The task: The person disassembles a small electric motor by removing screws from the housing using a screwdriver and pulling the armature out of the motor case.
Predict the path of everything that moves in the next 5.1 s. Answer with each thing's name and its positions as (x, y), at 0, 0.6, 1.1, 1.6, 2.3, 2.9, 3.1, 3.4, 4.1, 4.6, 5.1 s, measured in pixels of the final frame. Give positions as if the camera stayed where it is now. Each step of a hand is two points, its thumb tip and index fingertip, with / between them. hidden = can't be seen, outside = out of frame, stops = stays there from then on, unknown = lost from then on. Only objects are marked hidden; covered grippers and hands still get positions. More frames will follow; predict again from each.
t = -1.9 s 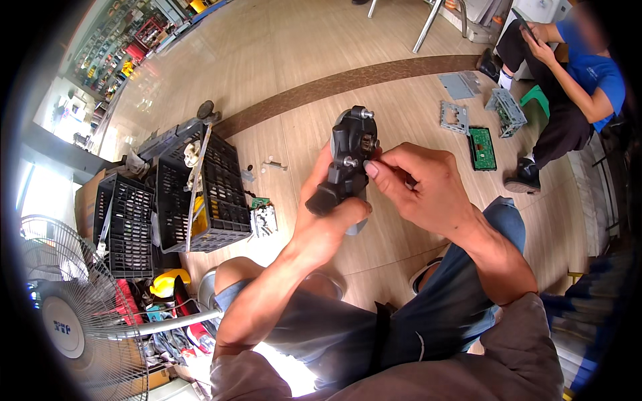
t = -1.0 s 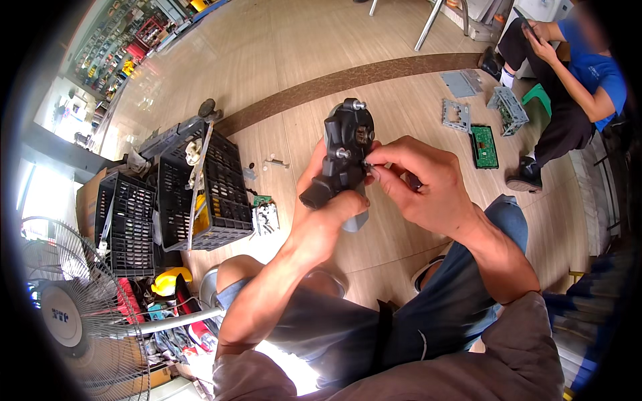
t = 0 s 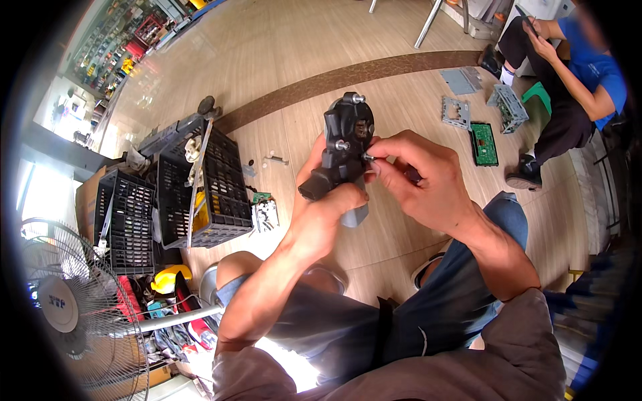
black and silver electric motor: (344, 156) (343, 158) (347, 160) (344, 160) (344, 159) (347, 161) (344, 159) (344, 160) (343, 160) (344, 160) (326, 154)
small silver screw: (342, 145) (342, 145) (346, 148) (340, 143) (339, 143) (347, 147) (343, 146) (341, 145) (340, 145) (340, 145) (301, 132)
small silver screw: (358, 98) (358, 99) (361, 103) (355, 103) (354, 101) (361, 102) (358, 102) (357, 102) (354, 101) (355, 102) (315, 96)
left hand: (359, 195)/(359, 134) (360, 194)/(354, 131) (363, 191)/(357, 133) (361, 190)/(358, 136) (357, 194)/(361, 138) (361, 194)/(357, 131) (361, 193)/(354, 129) (360, 192)/(357, 133) (358, 192)/(358, 136) (358, 193)/(359, 139) (327, 170)/(350, 129)

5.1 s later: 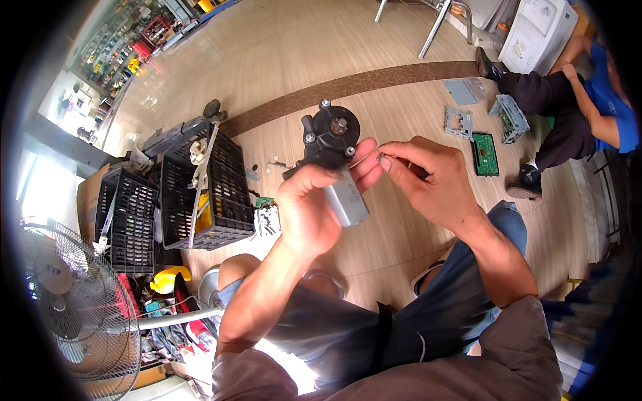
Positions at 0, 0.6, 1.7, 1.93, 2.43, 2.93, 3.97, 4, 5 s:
black and silver electric motor: (334, 159) (309, 166) (309, 167) (343, 153) (358, 160) (352, 163) (355, 166) (356, 166) (341, 163)
red-handled screwdriver: (418, 171) (418, 207) (405, 149) (424, 146) (414, 171) (405, 192) (396, 193) (396, 193) hidden
small silver screw: (380, 155) hidden (375, 247) stops
small silver screw: (310, 137) (293, 134) hidden hidden hidden hidden hidden hidden hidden
small silver screw: (325, 103) (308, 117) hidden hidden (375, 115) (365, 120) (367, 124) (368, 124) hidden
left hand: (335, 174)/(357, 136) (307, 145)/(327, 140) (322, 142)/(331, 141) (358, 156)/(358, 151) (378, 176)/(374, 143) (371, 172)/(368, 143) (371, 178)/(370, 155) (372, 179)/(370, 155) (360, 179)/(357, 155)
right hand: (392, 161)/(387, 150) (389, 181)/(394, 186) (360, 110)/(370, 121) (354, 82)/(369, 99) (372, 131)/(379, 148) (359, 148)/(363, 148) (360, 139)/(361, 145) (360, 138)/(362, 146) (346, 146)/(343, 144)

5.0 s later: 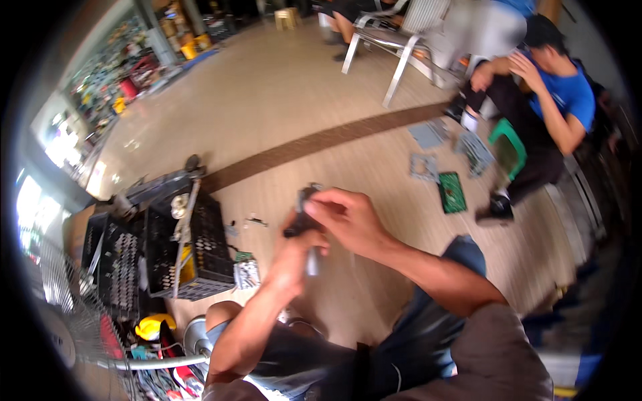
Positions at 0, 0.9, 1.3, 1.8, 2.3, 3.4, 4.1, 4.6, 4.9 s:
black and silver electric motor: (305, 224) (306, 225) (282, 211) (281, 238) (277, 242) (323, 230) (316, 232) stops
red-handled screwdriver: hidden hidden (377, 232) (396, 297) hidden (380, 238) (365, 238) (372, 237) (370, 236)
small silver screw: hidden (317, 205) hidden hidden hidden (358, 294) stops
small silver screw: hidden (320, 186) hidden hidden hidden (338, 195) (327, 197) stops
left hand: (323, 238)/(319, 216) (320, 236)/(319, 212) (283, 201)/(294, 198) (279, 206)/(290, 207) (278, 215)/(290, 215) (335, 245)/(335, 211) stops
right hand: (308, 209)/(306, 207) (315, 206)/(317, 201) (352, 204)/(352, 208) (374, 287)/(378, 289) (366, 286)/(369, 288) (339, 184)/(341, 200) (332, 194)/(332, 191) (334, 191)/(338, 199) (335, 197)/(334, 191)

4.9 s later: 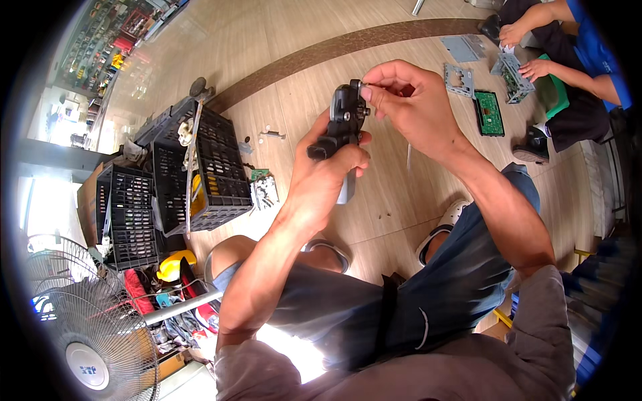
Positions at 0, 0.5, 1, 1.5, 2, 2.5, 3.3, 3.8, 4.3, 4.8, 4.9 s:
black and silver electric motor: (343, 136) (341, 138) (340, 137) (339, 132) (339, 138) (337, 136) (287, 131) (285, 126) (273, 119) (327, 106) (328, 109)
red-handled screwdriver: (410, 144) (408, 145) (408, 148) (404, 147) (401, 146) (406, 145) (425, 229) (430, 164) hidden hidden hidden
small silver screw: (362, 85) (349, 90) (351, 93) (351, 91) (339, 100) (345, 97) (390, 193) (395, 206) stops
left hand: (364, 154)/(362, 116) (362, 156)/(358, 116) (361, 155)/(357, 113) (358, 145)/(357, 115) (362, 156)/(356, 118) (357, 149)/(355, 121) (234, 62)/(313, 67) (226, 70)/(293, 72) (235, 66)/(298, 65) (304, 56)/(341, 67) (309, 60)/(341, 69)
right hand: (365, 93)/(364, 86) (367, 71)/(366, 86) (364, 75)/(365, 100) (363, 90)/(362, 82) (363, 71)/(362, 85) (358, 85)/(363, 99) (404, 205)/(406, 207) (398, 135)/(403, 143) (473, 219)/(493, 176) (445, 249)/(448, 216) (440, 265)/(435, 240)

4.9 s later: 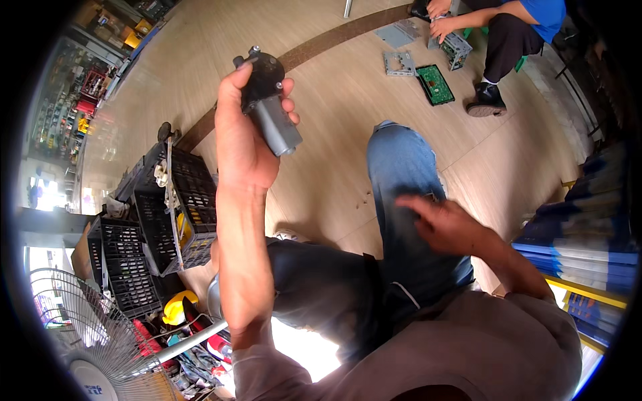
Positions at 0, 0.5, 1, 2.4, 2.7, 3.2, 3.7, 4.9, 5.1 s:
black and silver electric motor: (267, 100) (259, 108) (266, 104) (229, 121) (241, 125) (242, 118) (242, 115) (232, 115) (233, 115)
red-handled screwdriver: hidden hidden hidden outside (319, 15) (314, 61) (270, 105) (259, 124) (259, 123)
left hand: (243, 65)/(271, 68) (236, 76)/(267, 75) (246, 73)/(273, 75) (185, 115)/(227, 97) (201, 124)/(235, 108) (203, 123)/(243, 95) (198, 122)/(243, 92) (187, 122)/(236, 92) (187, 123)/(235, 94)
right hand: (420, 224)/(406, 201) (412, 198)/(404, 180) (419, 210)/(414, 209) outside (303, 68)/(312, 68) (324, 39)/(331, 23) (294, 123)/(301, 100) (285, 155)/(293, 134) (287, 154)/(290, 132)

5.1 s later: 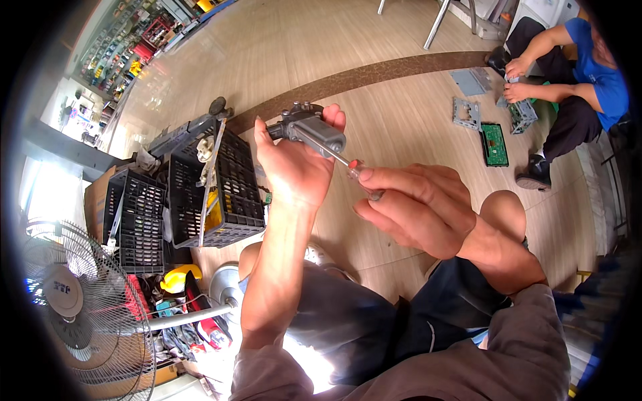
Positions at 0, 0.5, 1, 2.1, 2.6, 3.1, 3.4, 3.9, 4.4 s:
black and silver electric motor: (308, 128) (297, 128) (276, 126) (278, 120) (282, 124) (286, 121) (283, 122) stops
red-handled screwdriver: (352, 166) (348, 170) (345, 170) (350, 174) (353, 169) (359, 166) (356, 179) stops
left hand: (257, 121)/(315, 106) (251, 116)/(293, 106) (232, 118)/(275, 104) (228, 120)/(270, 96) (235, 123)/(274, 97) stops
right hand: (367, 204)/(387, 195) (363, 196)/(368, 172) (365, 180)/(350, 170) (359, 188)/(360, 169) (358, 183)/(364, 169) (359, 184)/(366, 178) (367, 169)/(360, 197) (369, 172)/(358, 189) (377, 162)/(358, 173)

